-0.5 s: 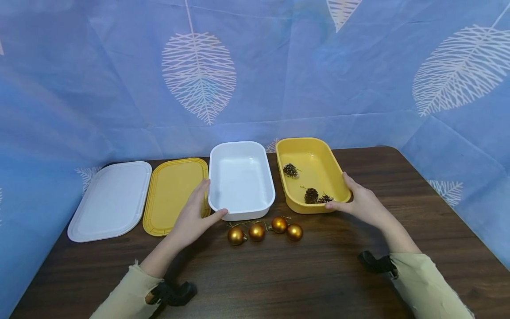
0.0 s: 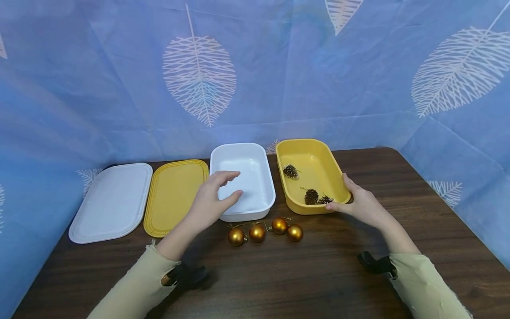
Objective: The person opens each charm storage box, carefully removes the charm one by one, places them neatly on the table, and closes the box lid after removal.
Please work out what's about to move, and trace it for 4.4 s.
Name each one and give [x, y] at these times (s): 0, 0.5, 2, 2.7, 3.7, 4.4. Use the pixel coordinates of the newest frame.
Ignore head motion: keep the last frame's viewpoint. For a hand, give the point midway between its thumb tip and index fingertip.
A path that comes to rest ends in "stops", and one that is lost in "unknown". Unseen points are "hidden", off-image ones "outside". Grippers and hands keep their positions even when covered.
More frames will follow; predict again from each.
left hand: [247, 183] [293, 178] [325, 193] [325, 195] [322, 200] [327, 197]

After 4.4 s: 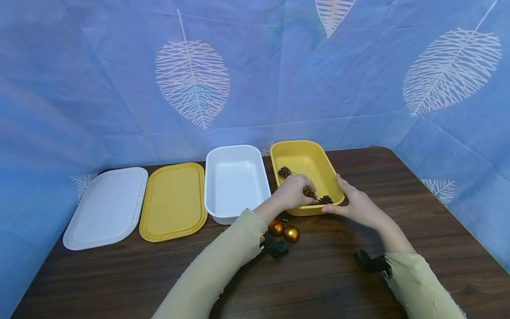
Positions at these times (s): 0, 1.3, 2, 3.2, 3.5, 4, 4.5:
dark brown pine cone: [309, 193] [291, 203] [248, 238] [233, 252] stops
left hand: [321, 198] [300, 201] [255, 235] [238, 250] [238, 249] [238, 247] [249, 227]

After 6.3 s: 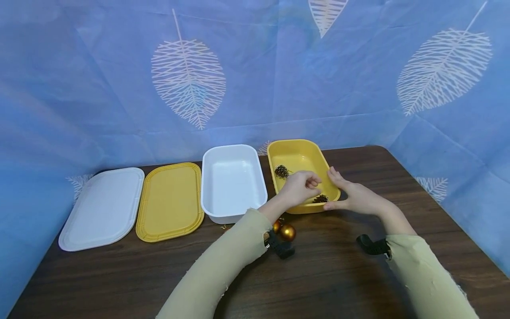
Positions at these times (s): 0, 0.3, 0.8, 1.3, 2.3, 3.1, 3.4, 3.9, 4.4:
white-tipped pine cone: [320, 199] [320, 199] [323, 198] [321, 196] [309, 185] [265, 231] [258, 243] [256, 247] [254, 247]
left hand: [328, 188] [330, 190] [331, 195] [329, 198] [319, 182] [272, 227] [267, 242] [266, 248] [265, 249]

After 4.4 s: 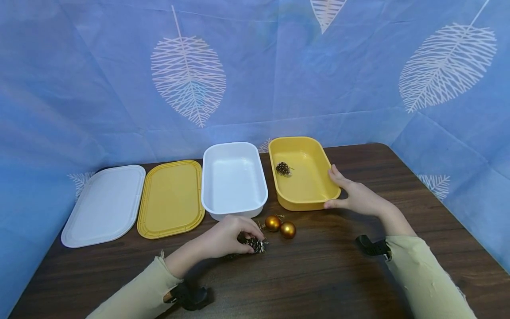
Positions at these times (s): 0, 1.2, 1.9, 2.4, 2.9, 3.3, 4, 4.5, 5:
white-tipped pine cone: [282, 168] [282, 168] [282, 168] [282, 168] [286, 168] [286, 168] [289, 171] [293, 171] [297, 169]
left hand: [265, 246] [271, 207] [292, 159] [296, 158] [296, 163] [294, 165] [296, 174] [299, 172] [304, 168]

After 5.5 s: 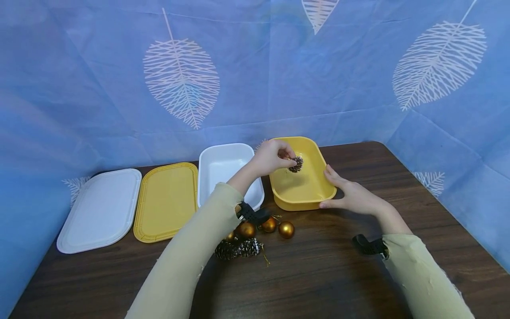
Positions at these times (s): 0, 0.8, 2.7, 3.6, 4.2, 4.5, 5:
white-tipped pine cone: [295, 164] [284, 202] [277, 244] stops
left hand: [302, 162] [291, 199] [286, 244] [288, 244] [283, 237] [275, 230] [257, 217]

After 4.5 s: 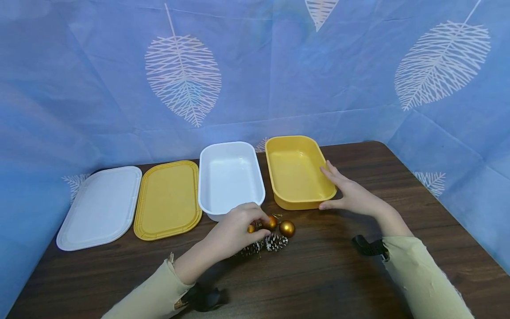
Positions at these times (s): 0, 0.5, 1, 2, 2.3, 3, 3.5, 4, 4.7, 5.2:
left hand: [276, 229] [258, 216] [237, 201] [184, 195] [167, 197] [135, 205] [132, 218] [133, 222] [133, 224] [120, 213]
right hand: [326, 185] [309, 183] [284, 187] [259, 193] stops

